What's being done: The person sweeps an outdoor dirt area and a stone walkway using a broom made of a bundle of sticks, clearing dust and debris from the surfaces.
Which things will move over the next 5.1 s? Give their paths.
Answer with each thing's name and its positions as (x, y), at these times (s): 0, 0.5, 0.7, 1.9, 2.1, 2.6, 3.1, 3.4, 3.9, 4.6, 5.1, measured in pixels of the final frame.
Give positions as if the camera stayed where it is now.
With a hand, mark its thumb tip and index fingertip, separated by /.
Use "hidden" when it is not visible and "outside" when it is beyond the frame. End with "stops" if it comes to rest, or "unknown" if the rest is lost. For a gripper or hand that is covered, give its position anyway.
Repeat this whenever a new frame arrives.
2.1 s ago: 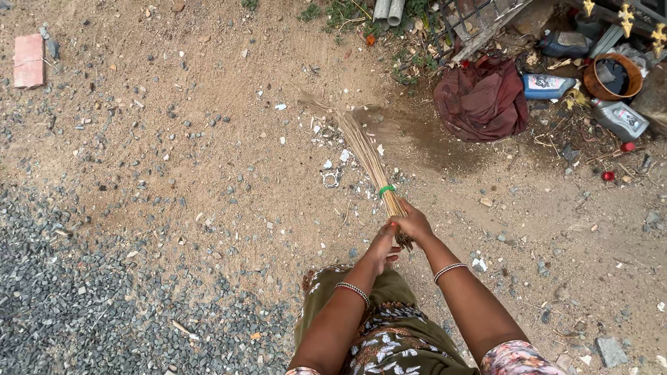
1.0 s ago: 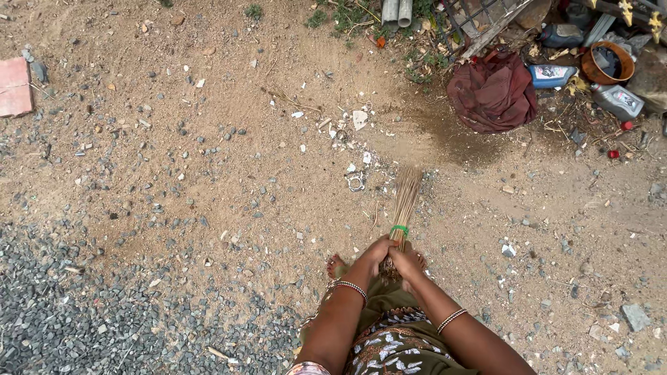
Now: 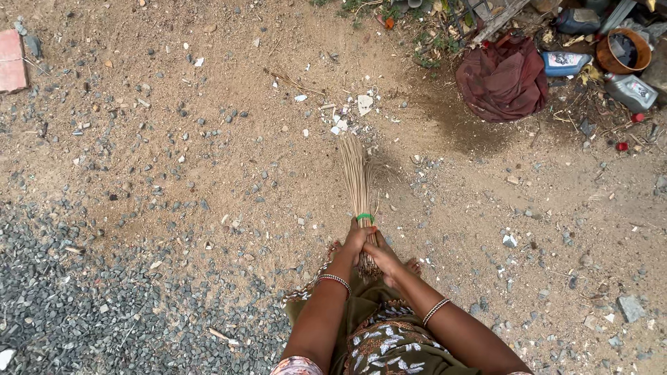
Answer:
stick broom with green band: (361, 198) (398, 214) (372, 190) (362, 176) (337, 155) (394, 141) (395, 101) (376, 114) (410, 125) (346, 152) (310, 130)
left hand: (376, 230)/(355, 220) (405, 237)/(391, 225) (392, 223)/(369, 211) (377, 212)/(370, 196) (364, 192)/(346, 180) (403, 169)/(394, 161) (415, 144)/(394, 140) (400, 139)/(385, 142) (409, 151)/(394, 149) (355, 174)/(335, 170) (325, 163)/(305, 156)
right hand: (363, 243)/(381, 232) (388, 240)/(409, 240) (384, 239)/(398, 222) (373, 217)/(373, 194) (367, 198)/(363, 176) (400, 172)/(396, 160) (411, 159)/(416, 137) (393, 147)/(390, 131) (403, 163)/(413, 155) (337, 185)/(357, 175) (317, 185)/(336, 167)

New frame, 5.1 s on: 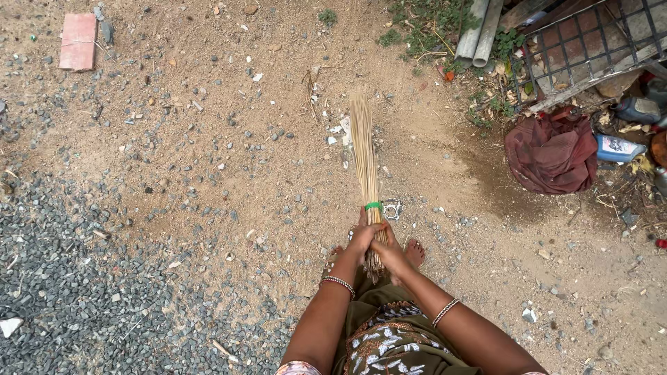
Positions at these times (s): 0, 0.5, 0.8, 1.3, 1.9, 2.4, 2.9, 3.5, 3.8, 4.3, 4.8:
stick broom with green band: (370, 185) (356, 193) (364, 199) (366, 186) (356, 185) (343, 176) (330, 156) (322, 162) (318, 208) (348, 170) (326, 129)
left hand: (382, 224)/(359, 208) (371, 227)/(353, 214) (371, 223)/(357, 211) (367, 215)/(354, 203) (356, 211)/(347, 201) (347, 216)/(338, 202) (344, 200)/(333, 186) (332, 204)/(321, 192) (321, 229)/(317, 221) (345, 203)/(339, 191) (345, 165)/(336, 152)
right hand: (369, 243)/(386, 223) (362, 242)/(375, 223) (359, 234)/(376, 220) (358, 228)/(377, 213) (348, 220)/(361, 203) (341, 227)/(358, 207) (340, 212)/(353, 189) (330, 212)/(346, 195) (313, 236)/(325, 229) (340, 211)/(355, 197) (346, 172)/(354, 156)

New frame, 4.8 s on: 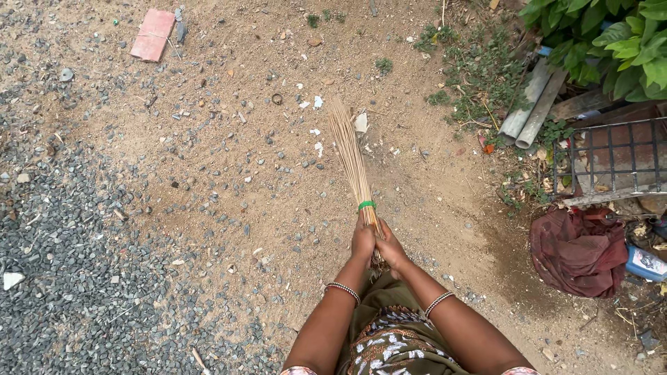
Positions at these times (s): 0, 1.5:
stick broom with green band: (361, 187) (379, 171)
left hand: (371, 228)/(364, 211) (379, 195)/(373, 186)
right hand: (370, 236)/(381, 218) (377, 203)/(390, 192)

